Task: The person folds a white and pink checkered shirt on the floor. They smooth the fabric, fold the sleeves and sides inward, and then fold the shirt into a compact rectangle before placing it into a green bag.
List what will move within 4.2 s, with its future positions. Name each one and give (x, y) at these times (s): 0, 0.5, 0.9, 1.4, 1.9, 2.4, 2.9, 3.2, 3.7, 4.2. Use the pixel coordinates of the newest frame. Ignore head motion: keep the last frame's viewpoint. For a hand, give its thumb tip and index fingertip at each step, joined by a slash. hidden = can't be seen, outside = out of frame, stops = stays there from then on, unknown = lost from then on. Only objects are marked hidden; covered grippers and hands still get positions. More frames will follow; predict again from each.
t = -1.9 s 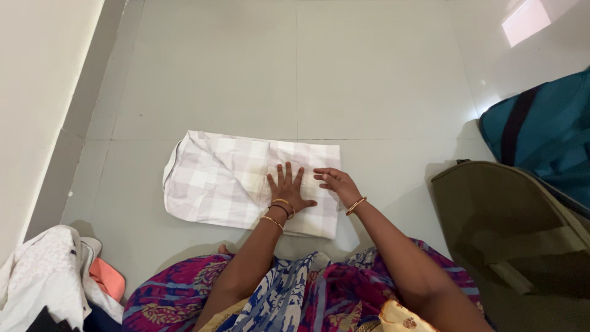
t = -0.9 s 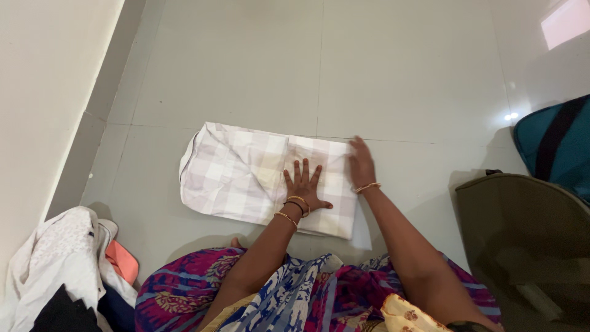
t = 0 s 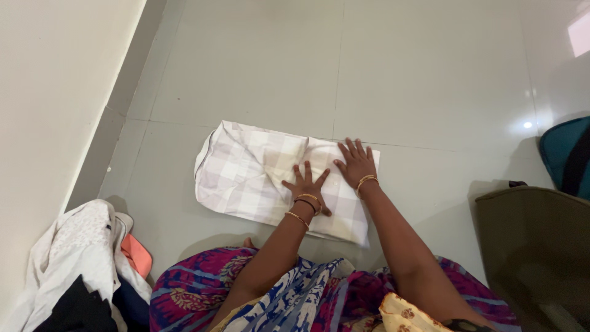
white and pink checkered shirt: (286, 182) (285, 181) (286, 181) (285, 178) (289, 179) (289, 176) (292, 168) (291, 166) (305, 155) (339, 164)
left hand: (330, 217)/(328, 169) (328, 219)/(323, 172) (329, 219)/(325, 170) (332, 215)/(320, 165) (331, 215)/(327, 163) (332, 214)/(327, 162) (335, 196)/(323, 154) (313, 167)/(304, 151) (323, 179)/(309, 161) (348, 188)/(344, 175)
right hand: (334, 160)/(341, 142) (318, 169)/(315, 153) (315, 161)/(313, 143) (312, 156)/(328, 137) (330, 168)/(340, 147) (362, 170)/(378, 149) (338, 197)/(338, 188) (311, 217)/(308, 194) (343, 186)/(336, 169) (356, 165)/(353, 151)

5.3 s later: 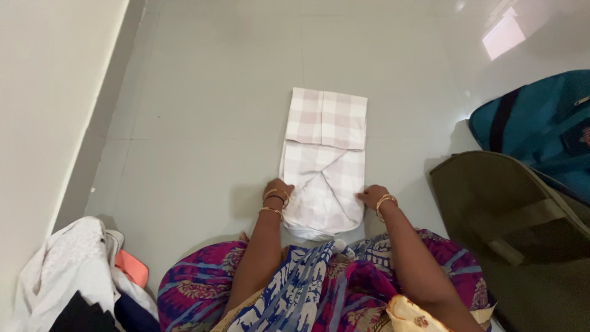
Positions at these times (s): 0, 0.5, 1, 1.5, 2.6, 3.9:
white and pink checkered shirt: (324, 161) (325, 168) (326, 175) (334, 196) (323, 180) (321, 178)
left hand: (292, 186)/(282, 187) (298, 202)/(294, 200) (297, 197)/(281, 183) (288, 203)/(302, 201) (291, 179)/(277, 173) (292, 174)/(289, 171)
right hand: (355, 196)/(365, 200) (352, 199)/(364, 196) (362, 202)/(374, 179) (390, 204)/(374, 200) (360, 172)/(362, 164) (346, 167)/(352, 173)

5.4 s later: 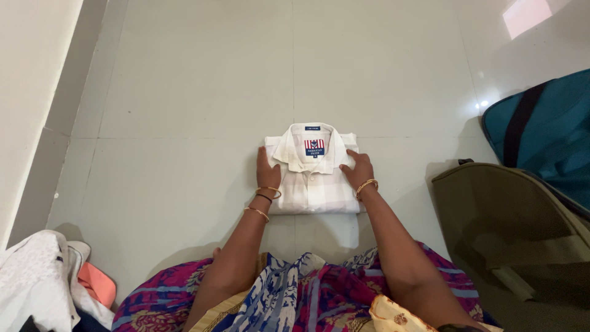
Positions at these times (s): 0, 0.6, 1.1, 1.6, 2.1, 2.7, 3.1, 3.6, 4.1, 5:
left hand: (277, 164)/(264, 146) (324, 196)/(330, 177) (325, 196)/(330, 177) (325, 197)/(331, 178) (282, 161)/(288, 155) (276, 193)/(261, 194) (273, 167)/(267, 163) (315, 188)/(311, 165) (316, 197)/(317, 178) (318, 194)/(312, 170)
right hand: (340, 168)/(348, 150) (341, 168)/(349, 153) (339, 153)/(341, 145) (342, 148)/(343, 149) (325, 160)/(328, 146) (324, 159)/(327, 146) (324, 158)/(326, 145) (326, 156)/(332, 139) (327, 168)/(335, 163) (310, 191)/(315, 174)

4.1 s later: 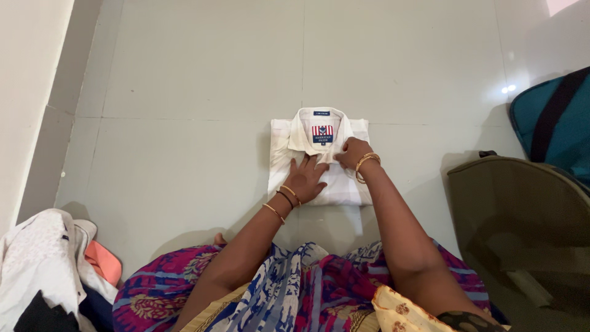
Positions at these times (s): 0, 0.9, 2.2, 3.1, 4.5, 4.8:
white and pink checkered shirt: (320, 160) (323, 158) (312, 148) (313, 153) (322, 175) (325, 174)
left hand: (324, 187)/(326, 167) (327, 184)/(321, 159) (315, 167)/(310, 149) (317, 173)/(314, 154) (297, 162)/(286, 138) (291, 149)/(278, 127)
right hand: (336, 157)/(346, 153) (319, 180)/(324, 164) (317, 149)/(326, 133) (331, 148)/(337, 125) (308, 181)/(334, 159) (309, 180)/(334, 159)

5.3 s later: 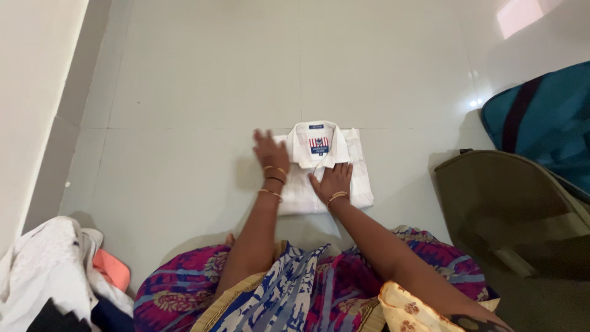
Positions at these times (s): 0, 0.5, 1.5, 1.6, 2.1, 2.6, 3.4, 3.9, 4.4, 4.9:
white and pink checkered shirt: (323, 171) (321, 162) (322, 160) (324, 157) (321, 160) (319, 162) (319, 173) (316, 188) (323, 192) (329, 185)
left hand: (283, 142)/(267, 131) (315, 179)/(298, 161) (279, 157)/(260, 143) (295, 162)/(283, 143) (324, 186)/(325, 162) (323, 187)/(325, 166) (325, 200)/(326, 179) (286, 194)/(263, 180) (322, 205)/(307, 182) (343, 236)/(349, 220)
right hand: (310, 177)/(331, 158) (310, 164)/(334, 147) (311, 162)/(334, 147) (313, 162)/(333, 150) (327, 163)/(332, 155) (337, 143)/(350, 126) (346, 167)/(369, 154) (343, 189)/(357, 188) (334, 193)/(331, 191) (322, 200)/(337, 187)

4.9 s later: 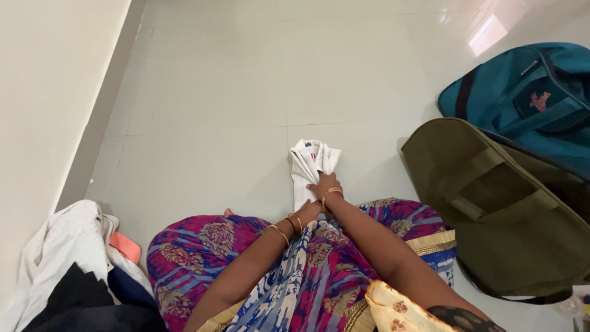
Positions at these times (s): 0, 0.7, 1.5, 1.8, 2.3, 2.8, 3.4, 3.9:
white and pink checkered shirt: (313, 175) (440, 154) (583, 247) (571, 190) (469, 180) (450, 169) (449, 181) (461, 163)
olive green bag: (491, 208) (491, 208) (468, 211) (459, 196) (480, 193) (476, 190) (475, 182) (475, 182)
left hand: (328, 219)/(333, 206) (314, 210)/(316, 205) (483, 198)/(503, 194) (438, 169)/(448, 165) (415, 173)/(423, 169) (414, 175)/(422, 169) (406, 182)/(430, 164) (166, 227)/(167, 230)
right hand: (307, 187)/(320, 178) (438, 175)/(448, 168) (582, 265)/outside (569, 217)/(581, 213) (475, 181)/(474, 178) (444, 179)/(454, 174) (416, 189)/(416, 185) (453, 186)/(447, 182)

